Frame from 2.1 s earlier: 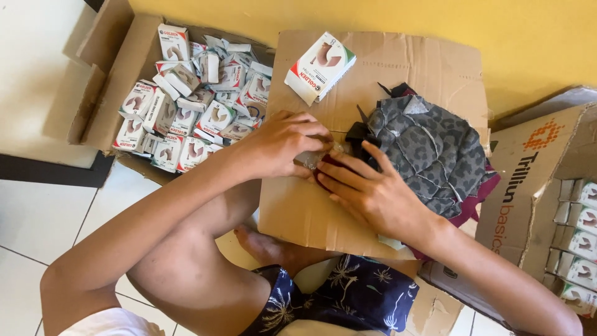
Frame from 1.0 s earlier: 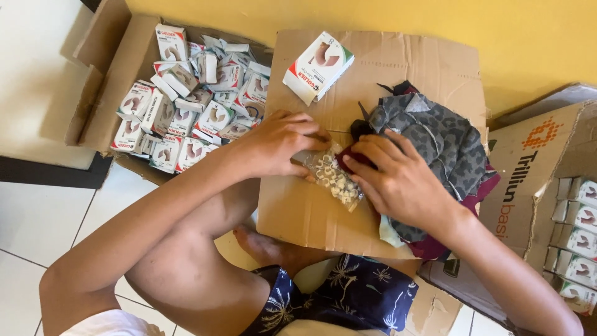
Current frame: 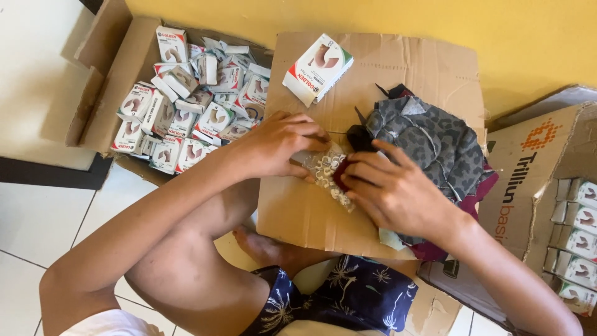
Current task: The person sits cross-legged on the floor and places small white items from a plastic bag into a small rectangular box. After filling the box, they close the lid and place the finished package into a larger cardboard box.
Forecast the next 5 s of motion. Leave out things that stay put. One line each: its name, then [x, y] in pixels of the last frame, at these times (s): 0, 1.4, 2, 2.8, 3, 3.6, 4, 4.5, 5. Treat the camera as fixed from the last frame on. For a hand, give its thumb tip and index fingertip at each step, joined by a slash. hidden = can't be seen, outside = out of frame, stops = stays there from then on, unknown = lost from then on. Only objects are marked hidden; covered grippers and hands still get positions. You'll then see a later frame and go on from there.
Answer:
clear plastic bag of white clips: [328, 173] [331, 171] [326, 166] [321, 170] [322, 172] [320, 174] [314, 170] [319, 164] [325, 164]
right hand: [347, 195]/[350, 190] [356, 195]/[363, 197] [344, 203]/[348, 198] [337, 194]/[333, 172] [336, 194]/[334, 172] [330, 202]/[331, 172] [323, 204]/[326, 178] [328, 204]/[331, 183] [332, 212]/[337, 195]

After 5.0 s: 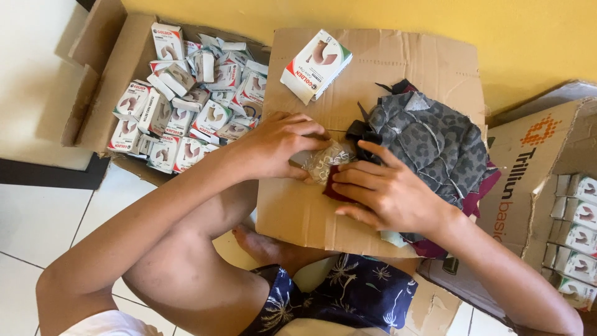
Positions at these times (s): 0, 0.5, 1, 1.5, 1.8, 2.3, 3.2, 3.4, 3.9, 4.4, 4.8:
clear plastic bag of white clips: [325, 162] [326, 166] [318, 160] [320, 169] [314, 161] [328, 170] [332, 166] [334, 166] [332, 165] [336, 164] [340, 169]
grey leopard-print and maroon cloth: [426, 157] [427, 156] [425, 158] [425, 157] [424, 155] [428, 157] [432, 155] [433, 155] [436, 155] [447, 169] [451, 194]
left hand: [311, 181]/[324, 148] [311, 181]/[323, 149] [310, 181]/[321, 148] [311, 180]/[318, 148] [311, 178]/[318, 149] [315, 178]/[323, 148] [316, 176]/[315, 152] [313, 177]/[322, 145] [312, 174]/[321, 146] [324, 179]/[320, 146] [334, 191]/[327, 147]
right hand: [332, 210]/[337, 193] [338, 208]/[344, 196] [333, 206]/[336, 179] [330, 196]/[334, 159] [328, 208]/[326, 173] [348, 185]/[349, 171] [354, 192]/[366, 188] [349, 204]/[365, 204] [353, 188]/[366, 187] [357, 167]/[368, 166] [361, 173]/[367, 168]

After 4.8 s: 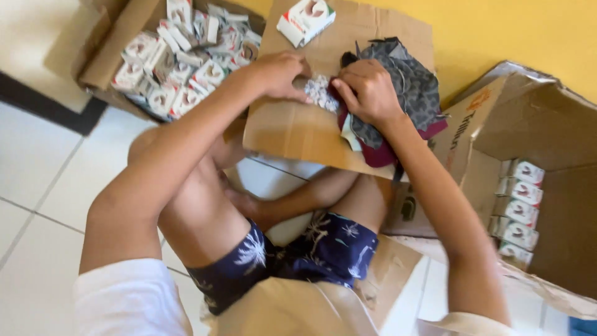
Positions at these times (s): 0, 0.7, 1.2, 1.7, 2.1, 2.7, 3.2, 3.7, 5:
clear plastic bag of white clips: [319, 92] [318, 94] [323, 92] [320, 85] [317, 73] [316, 74] [317, 77] [309, 76] [318, 75]
grey leopard-print and maroon cloth: [399, 99] [396, 107] [395, 96] [394, 86] [389, 68] [389, 69] [389, 68] [388, 65] [391, 70]
left hand: [313, 106]/[310, 77] [307, 84]/[307, 76] [311, 86]/[309, 74] [311, 89]/[310, 70] [315, 86]/[312, 60] [315, 89]/[316, 59] stops
right hand: [335, 79]/[339, 83] [327, 82]/[338, 85] [329, 75]/[338, 82] [327, 92]/[329, 79] [332, 96]/[329, 72] [332, 98]/[331, 82] [324, 90]/[325, 70] [324, 94]/[318, 79] [335, 102]/[331, 95]

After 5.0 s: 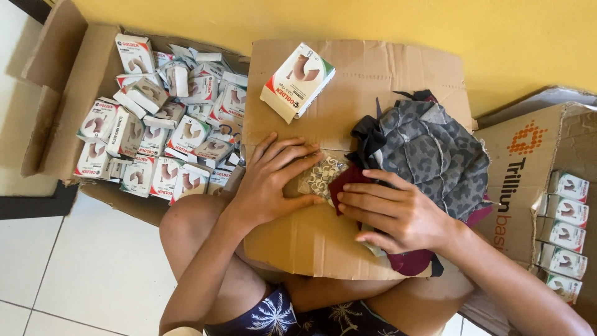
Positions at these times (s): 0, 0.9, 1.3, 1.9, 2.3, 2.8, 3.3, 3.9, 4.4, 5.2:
clear plastic bag of white clips: [322, 178] [325, 182] [322, 182] [323, 180] [337, 182] [336, 193] [353, 161] [364, 160] [362, 152] [355, 166]
small white Golden clip box: [298, 80] [298, 80] [298, 80] [298, 80] [298, 80] [298, 80] [303, 79] [318, 135] [334, 132] [323, 132]
grey leopard-print and maroon cloth: [424, 170] [425, 173] [424, 171] [429, 171] [439, 173] [442, 179] stops
left hand: [325, 203]/[321, 157] [324, 204]/[321, 153] [324, 202]/[322, 155] [325, 202]/[320, 159] [326, 204]/[321, 166] [320, 182]/[313, 177] [296, 113]/[302, 74] [303, 137]/[291, 111] [309, 167]/[325, 123] [301, 156]/[293, 122]
right hand: [353, 239]/[344, 215] [338, 216]/[336, 185] [343, 227]/[339, 202] [352, 236]/[348, 213] [353, 184]/[360, 168] [326, 201]/[328, 180] [357, 168]/[361, 178] [363, 158]/[358, 169] [367, 153]/[356, 144] [360, 161]/[369, 142]

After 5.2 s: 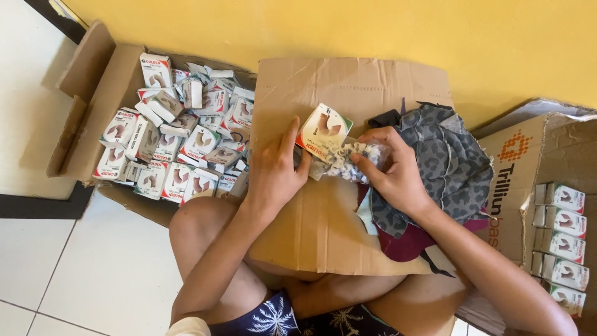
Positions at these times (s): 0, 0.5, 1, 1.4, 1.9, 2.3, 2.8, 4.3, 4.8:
clear plastic bag of white clips: [351, 160] [362, 150] [367, 148] [353, 161] [374, 138] [373, 137] [368, 148] [363, 136] [358, 138]
small white Golden clip box: [324, 133] [325, 138] [333, 118] [333, 122] [320, 120] [319, 121] [320, 121] [325, 121] [326, 122]
left hand: [303, 152]/[296, 121] [299, 157]/[330, 119] [328, 149]/[318, 112] [335, 151]/[326, 114] [344, 151]/[301, 120] [343, 154]/[296, 120] [340, 153]/[297, 122] [337, 164]/[318, 122] [335, 164]/[317, 124]
right hand: [356, 155]/[363, 138] [355, 154]/[376, 128] [369, 137]/[383, 118] [367, 142]/[367, 138] [397, 121]/[412, 111] [374, 142]/[394, 113] [371, 149]/[385, 131] [354, 151]/[367, 117] [343, 147]/[365, 127]

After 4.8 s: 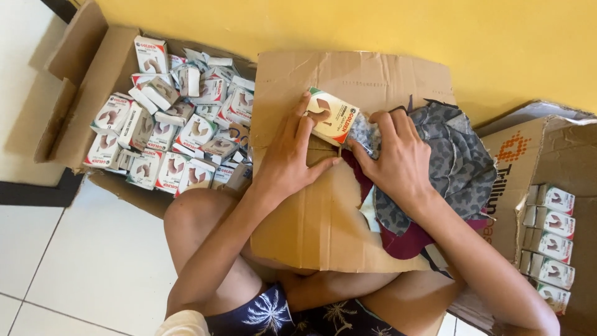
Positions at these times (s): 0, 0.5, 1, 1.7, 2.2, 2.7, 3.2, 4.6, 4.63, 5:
small white Golden clip box: [331, 117] [330, 118] [329, 118] [328, 116] [329, 117] [330, 117] [332, 122] [342, 129] stops
left hand: [340, 160]/[324, 119] [343, 159]/[324, 118] [322, 132]/[321, 117] [324, 129]/[315, 118] [325, 130]/[314, 121] [326, 131]/[316, 119] [344, 158]/[346, 126] [338, 162]/[341, 135] stops
right hand: [348, 143]/[372, 123] [354, 152]/[356, 140] [357, 157]/[355, 145] [357, 149]/[374, 123] [352, 158]/[356, 135] [357, 151]/[357, 133] [360, 154]/[358, 129] [362, 163]/[362, 144] [362, 163]/[363, 144] [358, 158]/[374, 141]

